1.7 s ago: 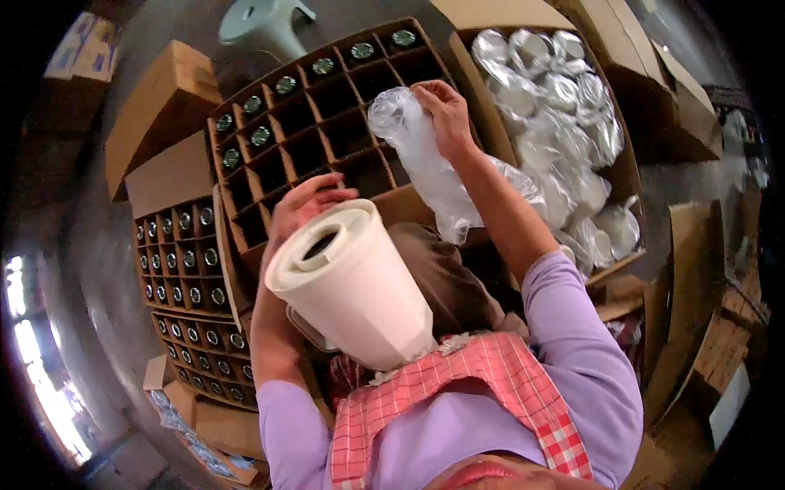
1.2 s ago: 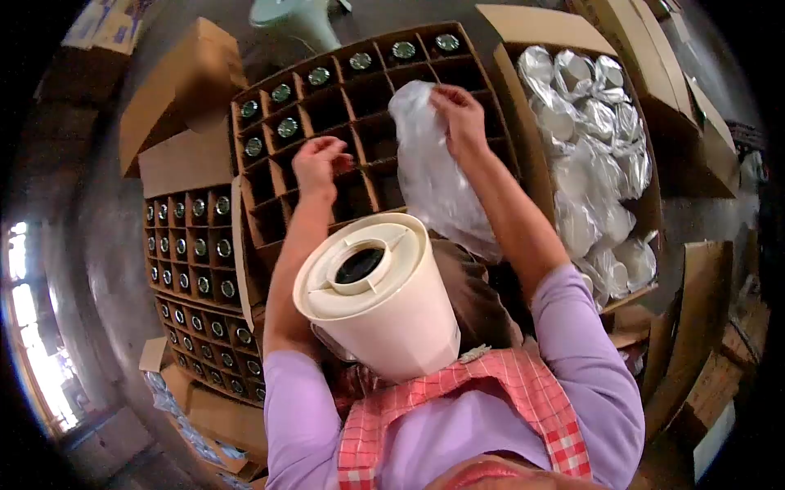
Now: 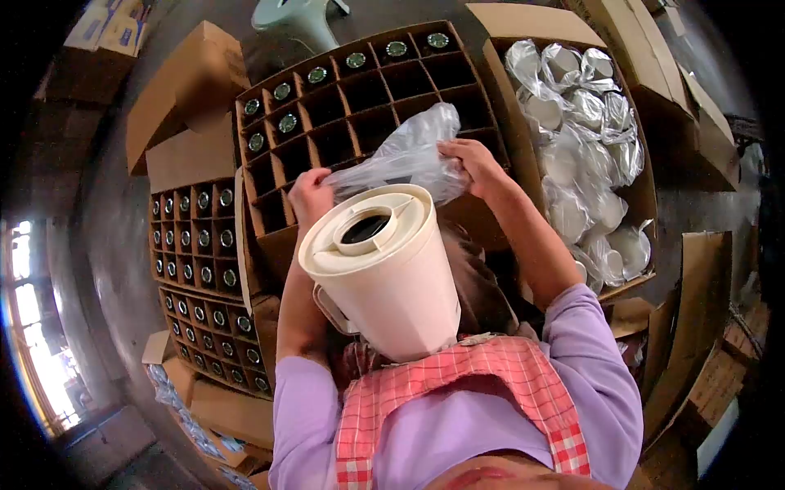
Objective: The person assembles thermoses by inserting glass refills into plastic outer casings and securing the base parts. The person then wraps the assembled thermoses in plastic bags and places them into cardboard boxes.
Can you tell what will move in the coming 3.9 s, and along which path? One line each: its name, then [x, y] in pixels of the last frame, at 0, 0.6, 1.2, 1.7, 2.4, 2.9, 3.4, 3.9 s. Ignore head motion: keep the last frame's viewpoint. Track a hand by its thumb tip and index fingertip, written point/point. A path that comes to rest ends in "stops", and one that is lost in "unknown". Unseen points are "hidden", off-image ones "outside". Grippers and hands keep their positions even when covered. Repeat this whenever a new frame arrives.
white plastic thermos: [383, 276] [400, 256] [511, 249] [653, 221] [629, 198] [629, 215] stops
clear plastic bag: [405, 159] [400, 267] [590, 275] [663, 237] [637, 206] [633, 223] stops
white plastic thermos casing: hidden hidden [605, 220] [605, 220] [605, 220] [605, 220] [564, 326] [370, 336]
clear plastic bag: hidden hidden [609, 214] [609, 214] [609, 214] [609, 214] [519, 342] [379, 324]
left hand: [325, 182]/[324, 169] [362, 412]/[364, 412] [481, 468]/[481, 409] [439, 278]/[434, 241] [418, 272]/[418, 245] [391, 278]/[391, 256] [487, 227]/[508, 229] [311, 323]/[354, 239]
right hand: [439, 142]/[437, 150] [456, 371]/[438, 360] [569, 210]/[571, 192] [651, 248]/[652, 249] [620, 239]/[623, 235] [617, 203]/[616, 204] [482, 482]/[465, 463] [470, 304]/[515, 233]

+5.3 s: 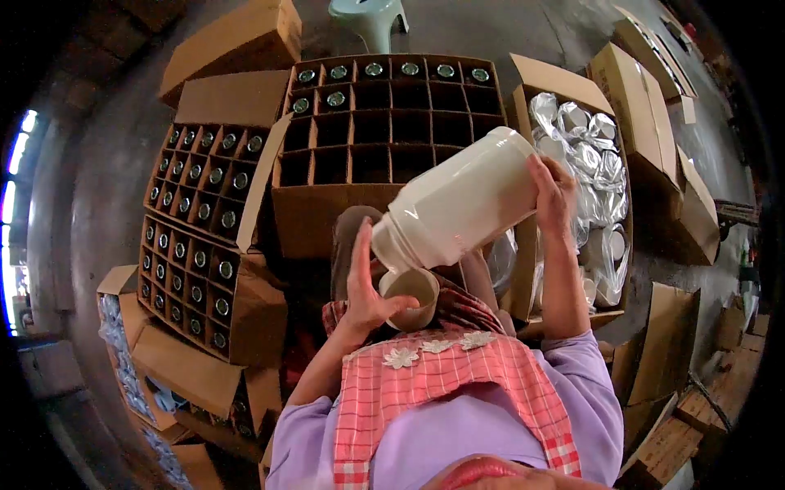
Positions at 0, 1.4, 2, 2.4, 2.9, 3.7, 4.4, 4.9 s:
white plastic thermos casing: [460, 202] [322, 187] [299, 213] [279, 215] [299, 221] [317, 251] [380, 205] [402, 209]
round cream thermos base: [521, 165] [391, 122] [364, 120] stops
silver glass refill: [335, 99] [335, 99] [339, 100] [319, 68] [369, 222] [398, 273] [315, 214] [363, 222]
left hand: [420, 301]/[366, 223] [277, 209]/[271, 203] [247, 226]/[245, 222] [225, 245]/[229, 228] [226, 221]/[245, 192] [251, 228]/[266, 203] [333, 260]/[235, 167] [377, 261]/[298, 167]
right hand: [530, 162]/[526, 162] [378, 132]/[378, 124] [337, 104]/[337, 97] [336, 60]/[324, 38] [359, 187]/[335, 156] [435, 296]/[431, 247] [447, 194]/[422, 185] [424, 184]/[396, 165]

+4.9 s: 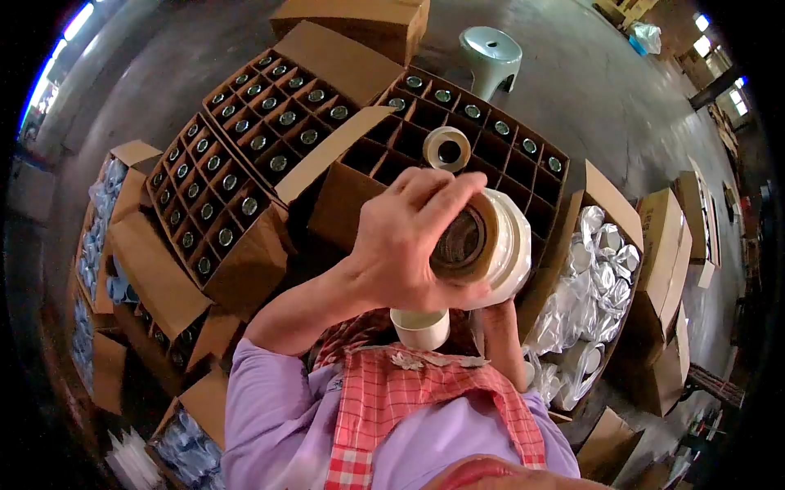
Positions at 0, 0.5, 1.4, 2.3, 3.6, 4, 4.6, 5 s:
white plastic thermos casing: [488, 245] [429, 228] [354, 202] [381, 228] [454, 198] [454, 206] [461, 228] [456, 277]
round cream thermos base: [446, 149] [446, 149] [474, 169] [487, 197] [516, 189] [519, 197] [535, 244] [521, 305]
silver glass refill: [460, 239] [415, 212] [373, 187] [425, 211] hidden hidden hidden hidden
left hand: [481, 276]/[477, 173] [361, 216]/[371, 183] [309, 202]/[323, 201] [336, 227]/[348, 219] [373, 198]/[384, 178] [367, 197]/[374, 186] [389, 205]/[396, 193] [408, 223]/[413, 206]
right hand: [506, 235]/[486, 207] [479, 222]/[464, 213] [478, 170]/[489, 156] [494, 254]/[498, 200] [535, 225]/[521, 200] [520, 237]/[521, 207] [545, 248]/[556, 226] [552, 298]/[547, 294]

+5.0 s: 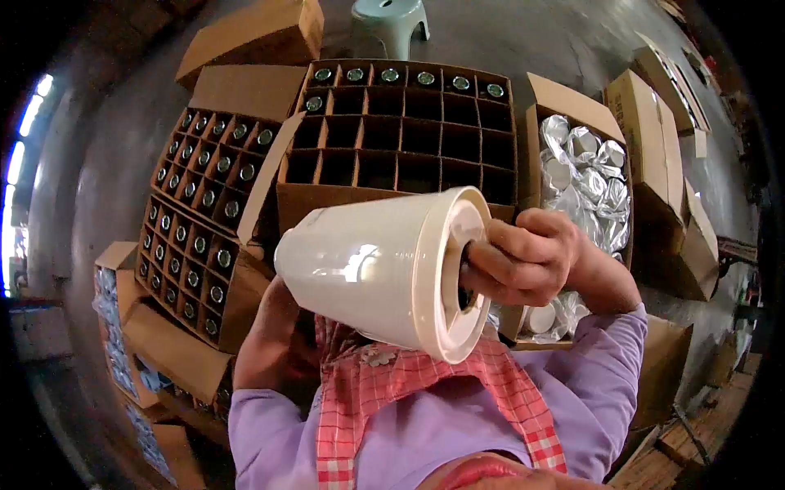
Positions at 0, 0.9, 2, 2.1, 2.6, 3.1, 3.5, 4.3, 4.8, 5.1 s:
white plastic thermos casing: [380, 267] [411, 215] [395, 260] [385, 251] [341, 235] [357, 200] [351, 178] [368, 244] [390, 242] [388, 254]
clear plastic bag: [488, 307] [488, 307] [488, 307] [488, 307] [488, 307] [488, 307] [488, 307] [477, 308] [485, 208] [442, 157]
white plastic cup lid: [393, 308] [393, 308] [393, 308] [393, 308] [413, 292] [410, 277] [416, 259] [379, 330] [404, 333] hidden
round cream thermos base: [457, 274] [527, 183] [383, 209] [375, 196] [301, 192] [345, 129] [314, 105] [371, 186] [396, 187] [397, 191]
left hand: [328, 228]/[332, 207] [319, 223]/[318, 203] [351, 264]/[348, 232] [341, 257]/[340, 232] [320, 264]/[332, 260] [342, 236]/[355, 223] [355, 221]/[372, 208] [337, 232]/[343, 229] [397, 162]/[409, 168] [400, 156]/[395, 154]
right hand: [487, 256]/[472, 257] [495, 189]/[493, 172] [390, 194]/[393, 186] [390, 172]/[392, 172] [436, 316]/[455, 266] [519, 296]/[485, 270] [506, 277]/[484, 272] [483, 310]/[481, 305] [487, 179]/[478, 175] [473, 142]/[466, 145]

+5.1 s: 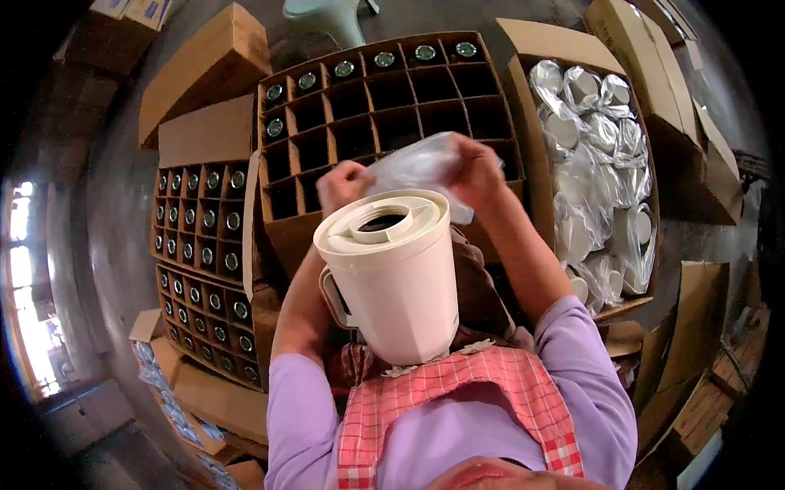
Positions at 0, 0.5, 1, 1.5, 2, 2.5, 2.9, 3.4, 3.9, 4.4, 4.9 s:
white plastic thermos casing: [392, 279] [392, 279] [390, 272] [499, 308] [625, 235] [602, 228] [611, 231] [613, 242] stops
clear plastic bag: [417, 169] [383, 262] [412, 308] [562, 329] [642, 247] [604, 234] [608, 227] [622, 255] stops
white plastic thermos casing: [573, 237] [573, 237] [573, 237] [573, 237] [573, 237] [573, 237] [573, 237] [573, 237] [573, 237] [580, 251] [399, 253]
clear plastic bag: [573, 230] [573, 230] [573, 230] [573, 230] [573, 230] [573, 230] [573, 230] [573, 230] [573, 230] [603, 248] [407, 296]
left hand: [370, 177]/[365, 174] [313, 318]/[309, 313] [374, 423]/[367, 414] [399, 454]/[395, 422] [366, 314]/[375, 286] [348, 304]/[356, 283] [348, 301]/[355, 280] [358, 301]/[367, 283] [424, 294]/[438, 284] [424, 279]/[440, 276] [384, 264]/[413, 250]
right hand: [451, 138]/[443, 144] [464, 309]/[461, 302] [461, 373]/[438, 364] [571, 253]/[564, 237] [628, 249]/[627, 251] [584, 272]/[586, 271] [576, 246]/[583, 255] [569, 259]/[585, 249] [609, 210]/[614, 204] [606, 228]/[602, 229] [421, 443]/[418, 435]

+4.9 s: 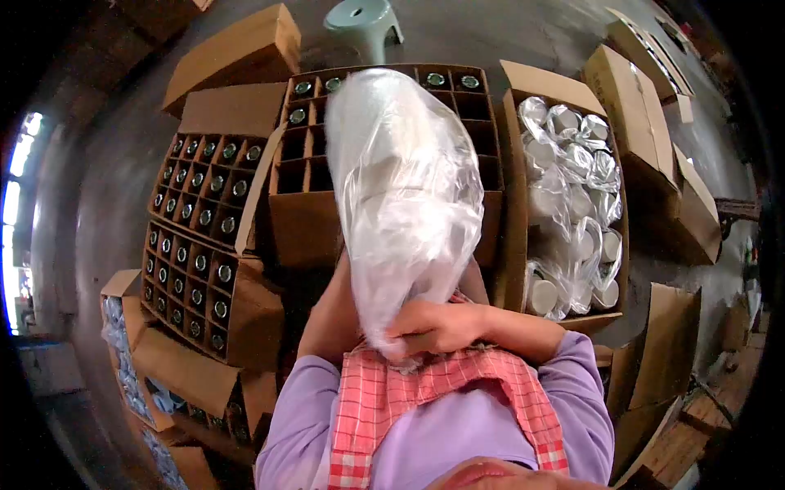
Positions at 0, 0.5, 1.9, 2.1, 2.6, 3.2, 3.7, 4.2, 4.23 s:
white plastic thermos casing: [402, 171] [386, 250] [448, 215] [435, 203] [353, 188] [354, 152] [314, 165] [305, 165] [306, 164]
clear plastic bag: [402, 208] [372, 230] [497, 316] [497, 316] [497, 316] hidden hidden hidden hidden
white plastic cup lid: hidden hidden [394, 321] [396, 300] [387, 303] stops
round cream thermos base: hidden hidden [502, 158] [502, 146] [422, 148] [392, 126] [376, 134] stops
silver glass refill: [435, 80] [435, 80] [435, 80] [435, 80] [435, 80] [435, 80] [435, 80] [433, 62] [436, 55]
left hand: [384, 196]/[408, 190] [330, 208]/[332, 211] [377, 317]/[370, 262] [394, 312]/[332, 234] [297, 246]/[271, 219] [298, 183]/[296, 179] [270, 176]/[261, 171] [251, 185]/[255, 177] [249, 186]/[254, 177]
right hand: [399, 356]/[396, 351] [398, 216]/[391, 142] [520, 162]/[515, 160] [522, 152]/[517, 148] [445, 109]/[417, 119] [403, 119]/[405, 112] [426, 85]/[428, 76] [441, 60]/[448, 43] [444, 54]/[450, 37]

